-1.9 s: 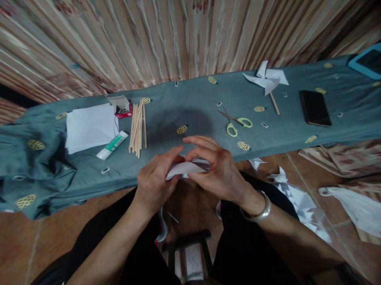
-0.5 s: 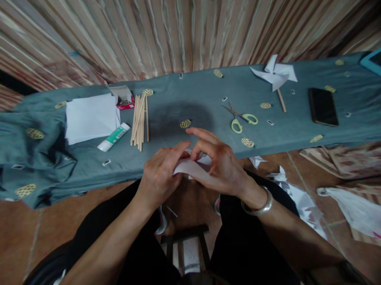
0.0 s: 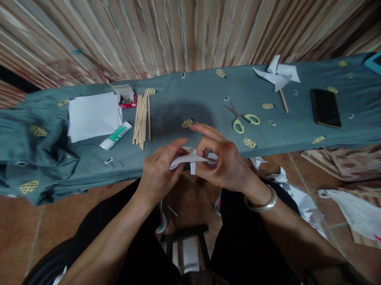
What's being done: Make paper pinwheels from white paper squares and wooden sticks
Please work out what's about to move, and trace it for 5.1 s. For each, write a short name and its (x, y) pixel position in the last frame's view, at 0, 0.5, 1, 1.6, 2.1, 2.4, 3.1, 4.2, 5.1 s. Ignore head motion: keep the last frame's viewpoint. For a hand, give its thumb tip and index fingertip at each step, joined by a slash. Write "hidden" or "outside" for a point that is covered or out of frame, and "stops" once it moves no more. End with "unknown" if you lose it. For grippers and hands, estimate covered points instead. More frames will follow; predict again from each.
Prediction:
white paper pinwheel head: (192, 160) (179, 139) (182, 142) (183, 144) (186, 146) (185, 147) (188, 146) (188, 141) (186, 140)
left hand: (182, 158)/(187, 142) (182, 144)/(174, 135) (182, 145)/(178, 136) (186, 147)/(179, 143) (190, 150)/(183, 137) (189, 151)/(183, 144) (188, 149)/(182, 141) (189, 146)/(183, 141) (187, 144)/(182, 141)
right hand: (195, 163)/(200, 161) (204, 159)/(197, 159) (195, 148)/(187, 147) (192, 151)/(189, 150) (193, 152)/(192, 154) (191, 153)/(195, 157) (192, 148)/(201, 120) (188, 143)/(195, 130) (199, 143)/(196, 139)

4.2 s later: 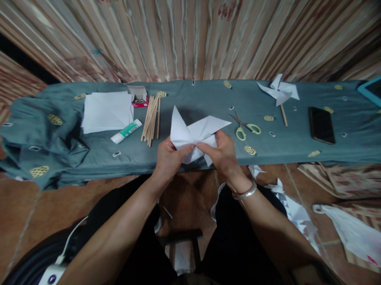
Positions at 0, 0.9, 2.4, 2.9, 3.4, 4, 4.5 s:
left hand: (196, 145)/(190, 141) (194, 144)/(189, 141) (196, 148)/(193, 149) (195, 150)/(195, 150) (195, 148)/(193, 147) (193, 143)/(187, 138) (194, 142)/(187, 137)
right hand: (195, 143)/(202, 132) (206, 143)/(203, 140) (199, 145)/(197, 143) (198, 148)/(194, 146) (199, 148)/(198, 149) (212, 136)/(217, 121) (204, 142)/(211, 123)

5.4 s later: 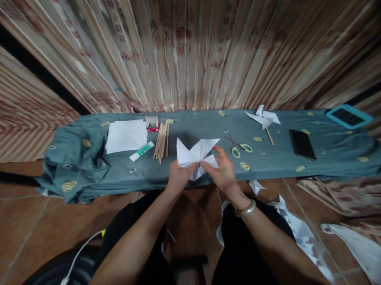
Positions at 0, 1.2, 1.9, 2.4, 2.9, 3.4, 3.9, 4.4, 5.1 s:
white paper pinwheel head: (198, 160) (121, 141) (88, 142) (90, 142) (91, 142) (92, 142) (93, 143) (108, 141) (150, 140)
left hand: (201, 163)/(195, 159) (125, 144)/(120, 142) (89, 145)/(82, 146) (91, 145)/(88, 145) (91, 145)/(88, 145) (92, 145)/(89, 146) (92, 146)/(89, 146) (110, 144)/(107, 142) (152, 142)/(145, 140)
right hand: (201, 162)/(209, 146) (179, 151)/(187, 158) (153, 126)/(154, 129) (152, 128)/(153, 128) (151, 128)/(151, 128) (151, 128)/(152, 130) (153, 126)/(151, 128) (162, 130)/(167, 133) (200, 157)/(198, 153)

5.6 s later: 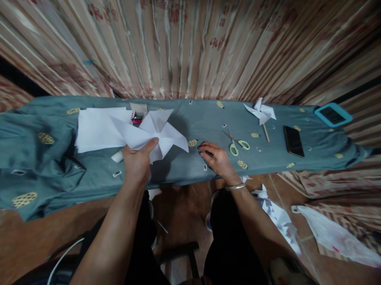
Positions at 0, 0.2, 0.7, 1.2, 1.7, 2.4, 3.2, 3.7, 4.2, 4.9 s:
white paper pinwheel head: (157, 136) (164, 136) (171, 140) (190, 143) (191, 146) (190, 147) (187, 145) (187, 146) (188, 146) (192, 151)
small metal thumbtack: hidden hidden (205, 149) (196, 150) (196, 150) (195, 151) (192, 150) (192, 151) (192, 151) (194, 155)
left hand: (159, 138)/(151, 137) (167, 140)/(159, 137) (172, 143)/(165, 139) (193, 148)/(188, 146) (194, 149)/(189, 148) (193, 150)/(188, 149) (192, 151)/(187, 148) (192, 152)/(186, 147) (193, 152)/(187, 146) (194, 157)/(188, 152)
right hand: (201, 153)/(197, 151) (199, 154)/(196, 154) (204, 151)/(205, 151) (197, 151)/(197, 153) (197, 152)/(197, 153) (196, 152)/(196, 153) (193, 151)/(194, 152) (193, 152)/(194, 151) (193, 151)/(202, 132) (196, 156)/(201, 134)

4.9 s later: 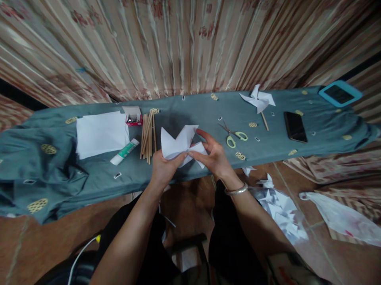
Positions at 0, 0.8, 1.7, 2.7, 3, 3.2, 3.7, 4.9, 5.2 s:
white paper pinwheel head: (185, 148) (183, 148) (182, 147) (181, 148) (181, 147) (181, 147) (182, 148) (184, 152) (196, 147)
left hand: (187, 154)/(182, 150) (187, 152)/(181, 147) (187, 152)/(181, 147) (183, 150)/(178, 148) (184, 151)/(179, 147) (184, 151)/(179, 148) (184, 152)/(180, 150) (188, 155)/(184, 151) (175, 145)/(177, 144)
right hand: (188, 152)/(194, 131) (186, 150)/(195, 128) (185, 150)/(195, 129) (183, 150)/(192, 131) (183, 150)/(192, 132) (184, 150)/(192, 133) (184, 150)/(192, 133) (187, 153)/(193, 138) (199, 148)/(205, 135)

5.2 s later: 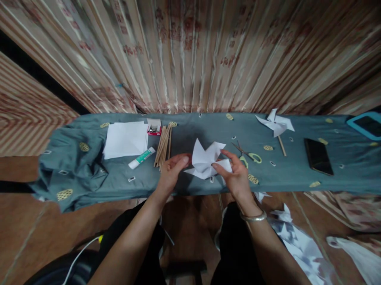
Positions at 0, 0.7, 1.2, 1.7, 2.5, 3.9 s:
white paper pinwheel head: (208, 162) (220, 166) (223, 167) (225, 173) (221, 177) (234, 189)
thin wooden stick: hidden (173, 152) (185, 167) (189, 163) (207, 169) (205, 176)
left hand: (189, 158)/(191, 157) (169, 159)/(174, 151) (183, 169)/(186, 165) (199, 160)/(200, 161) (216, 170)/(212, 168) (212, 178)/(212, 173)
right hand: (212, 164)/(219, 152) (225, 168)/(231, 155) (229, 169)/(235, 156) (232, 181)/(240, 161) (227, 182)/(243, 155) (242, 191)/(236, 177)

